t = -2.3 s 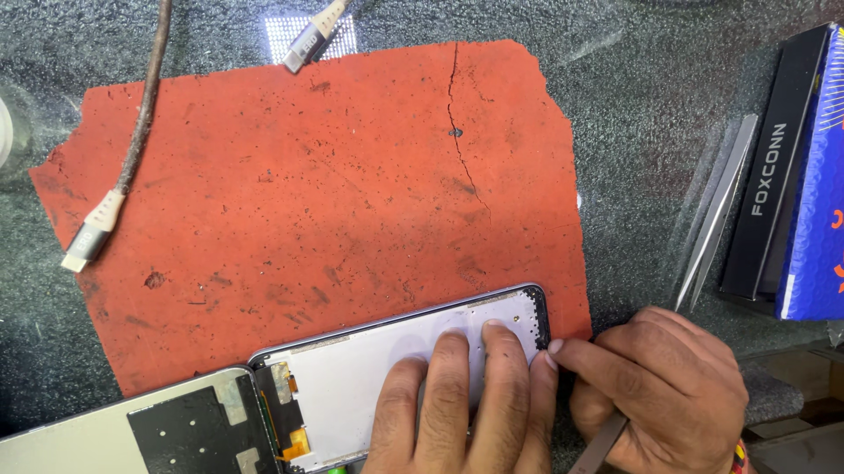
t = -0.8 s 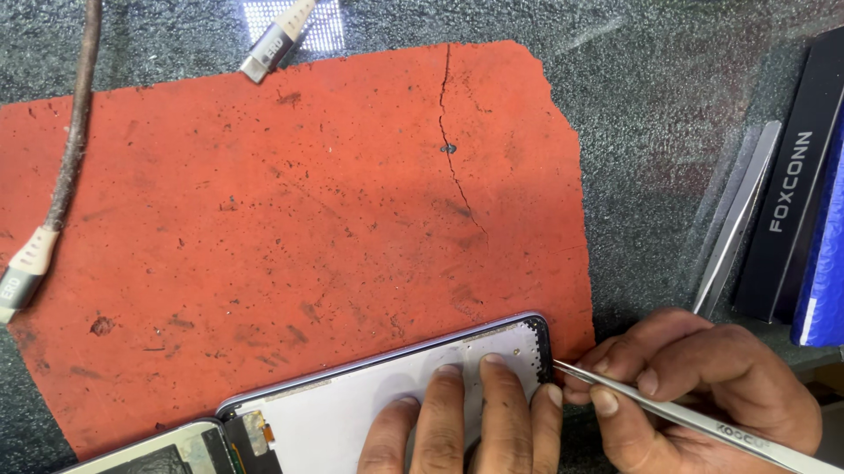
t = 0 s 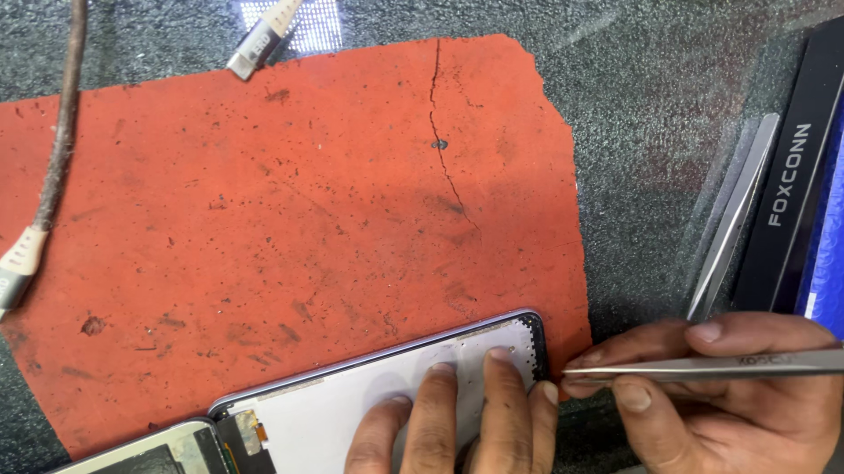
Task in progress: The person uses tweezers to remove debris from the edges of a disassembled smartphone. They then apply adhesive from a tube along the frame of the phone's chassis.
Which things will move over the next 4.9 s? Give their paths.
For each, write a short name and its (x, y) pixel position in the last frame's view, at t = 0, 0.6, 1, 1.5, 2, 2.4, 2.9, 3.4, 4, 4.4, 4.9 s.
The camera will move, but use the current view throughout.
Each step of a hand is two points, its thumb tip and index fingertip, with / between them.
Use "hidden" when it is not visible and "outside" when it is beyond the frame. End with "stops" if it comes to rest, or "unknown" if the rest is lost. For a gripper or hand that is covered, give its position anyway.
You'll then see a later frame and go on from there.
silver metal tweezers: (754, 365) (741, 405) (739, 411) (741, 419) (742, 423) (742, 425) (747, 434) (745, 429) (739, 436) (740, 435) (735, 418)
left hand: (532, 398)/(523, 381) (530, 406)/(524, 379) (528, 405)/(524, 376) (529, 404)/(526, 371) (529, 410)/(527, 373) (531, 410)/(528, 377) (527, 413)/(525, 376) (526, 409)/(526, 374) (527, 407)/(526, 376) (531, 410)/(527, 375) (531, 415)/(525, 379)
right hand: (641, 368)/(704, 318) (627, 372)/(615, 337) (660, 383)/(598, 387) (671, 371)/(601, 372) (677, 374)/(612, 380) (675, 377)/(613, 378) (663, 378)/(592, 383) (665, 377)/(602, 374) (659, 378)/(589, 381) (662, 375)/(595, 378) (677, 368)/(602, 369)

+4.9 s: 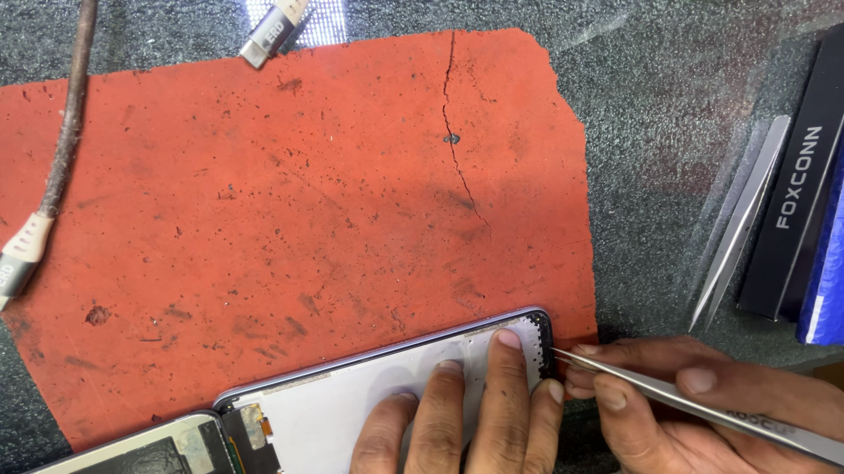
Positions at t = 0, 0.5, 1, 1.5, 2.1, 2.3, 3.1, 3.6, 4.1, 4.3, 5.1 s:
silver metal tweezers: (744, 423) (743, 422) (763, 411) (787, 405) (728, 425) (729, 427) (741, 408) (745, 409) (746, 408) (752, 409) (825, 373)
left hand: (541, 415)/(536, 378) (538, 410)/(539, 376) (542, 413)/(537, 382) (536, 418)/(530, 397) (536, 409)/(529, 388) (537, 410)/(528, 387) (535, 405)/(523, 383) (529, 405)/(524, 380) (532, 405)/(523, 381) (529, 403)/(520, 380) outside/(536, 466)
right hand: (686, 372)/(609, 370) (681, 374)/(608, 371) (675, 367)/(645, 345) (654, 379)/(740, 351) (606, 399)/(663, 371) (609, 398)/(664, 374) (625, 388)/(679, 352) (630, 391)/(697, 358) (630, 387)/(695, 351) (636, 383)/(704, 351) (710, 367)/(768, 338)

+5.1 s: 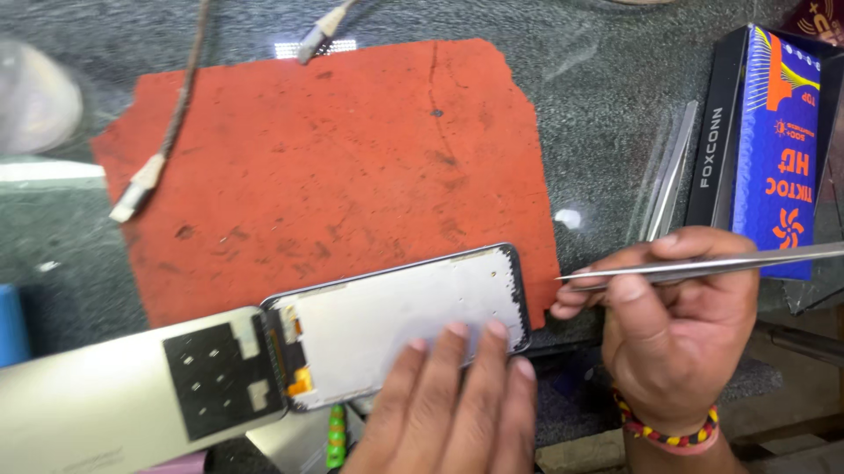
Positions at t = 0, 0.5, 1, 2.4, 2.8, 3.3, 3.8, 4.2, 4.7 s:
silver metal tweezers: (705, 265) (658, 345) (617, 332) (469, 366) (468, 369) (404, 382) (387, 377) (392, 375) (378, 384)
left hand: (512, 394)/(504, 368) (456, 455)/(457, 394) (439, 410)/(440, 354) (440, 415)/(426, 361) (445, 416)/(426, 361) (434, 424)/(422, 360) (435, 427)/(419, 362) (432, 423)/(417, 356) (436, 430)/(424, 360)
right hand: (629, 276)/(667, 249) (596, 302)/(628, 306) (554, 292)/(583, 302) (395, 339)/(434, 348) (392, 339)/(430, 346) (332, 360)/(345, 357) (318, 364)/(330, 361) (322, 359)/(336, 358) (329, 371)/(332, 369)

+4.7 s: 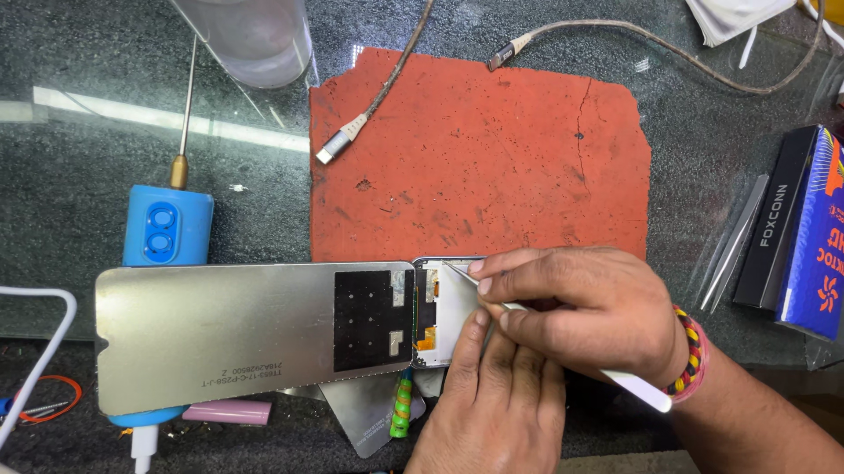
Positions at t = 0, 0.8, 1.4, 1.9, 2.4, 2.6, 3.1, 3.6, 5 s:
silver metal tweezers: (554, 334) (564, 328) (567, 335) (571, 329) (659, 326) (649, 326) (638, 319) (763, 327) (730, 378)
left hand: (547, 403)/(537, 343) (549, 402)/(539, 347) (550, 403)/(540, 346) (548, 404)/(537, 350) (551, 394)/(548, 337) (553, 395)/(547, 338) (555, 396)/(549, 334) (554, 390)/(559, 326) (543, 381)/(549, 331)
right hand: (499, 321)/(514, 316) (510, 321)/(521, 313) (514, 326)/(528, 317) (514, 322)/(524, 312) (584, 317)/(610, 314) (572, 314)/(600, 311) (567, 304)/(601, 306) (703, 338)/(728, 301) (660, 375)/(694, 366)

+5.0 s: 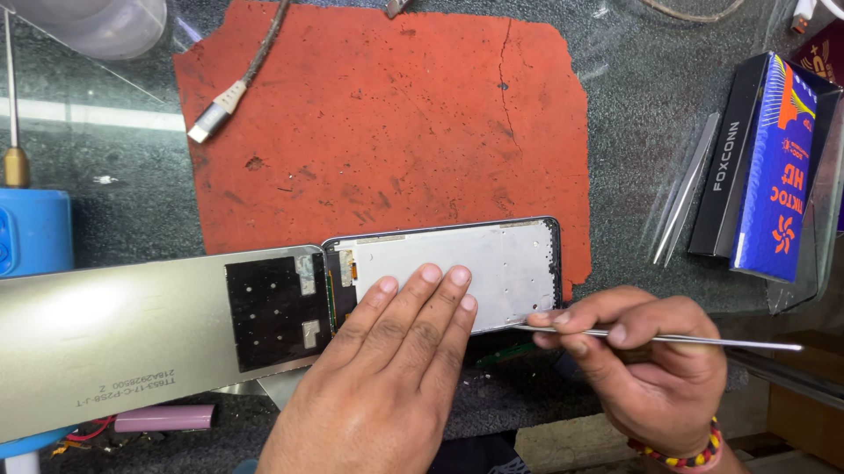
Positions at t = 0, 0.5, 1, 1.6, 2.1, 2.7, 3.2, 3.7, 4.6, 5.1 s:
silver metal tweezers: (653, 338) (600, 349) (560, 357) (731, 345) (672, 395) (610, 366) (538, 346) (501, 351) (463, 356) (463, 356)
left hand: (449, 364)/(460, 305) (432, 343)/(453, 247) (436, 343)/(446, 242) (449, 374)/(465, 303) (498, 368)/(508, 303) (510, 473)/(524, 451) (431, 462)/(428, 444) outside/(376, 447) (368, 423)/(364, 418) unknown
right hand: (583, 341)/(616, 329) (527, 351)/(559, 344) (485, 362)/(519, 355) (671, 322)/(724, 327) (608, 347)/(669, 362) (541, 365)/(589, 351) (448, 356)/(478, 339) (486, 410)/(475, 387) (527, 439)/(521, 405) outside

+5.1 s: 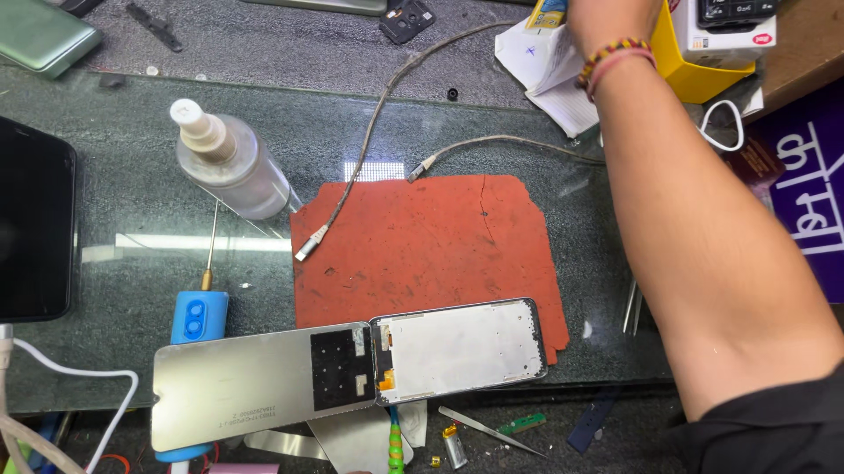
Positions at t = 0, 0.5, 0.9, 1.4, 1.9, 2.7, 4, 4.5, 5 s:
yellow adhesive tube: (550, 12) (598, 59) outside outside outside outside (458, 339) (438, 344) (431, 348)
small black tube cap: hidden hidden (551, 467) outside (530, 463) hidden hidden hidden hidden
right hand: (565, 2)/outside (645, 130)/(679, 78) outside/(513, 453) (552, 463)/(554, 448) (545, 456)/(542, 445) outside (501, 353)/(511, 327) (479, 354)/(486, 331) (470, 356)/(474, 337)

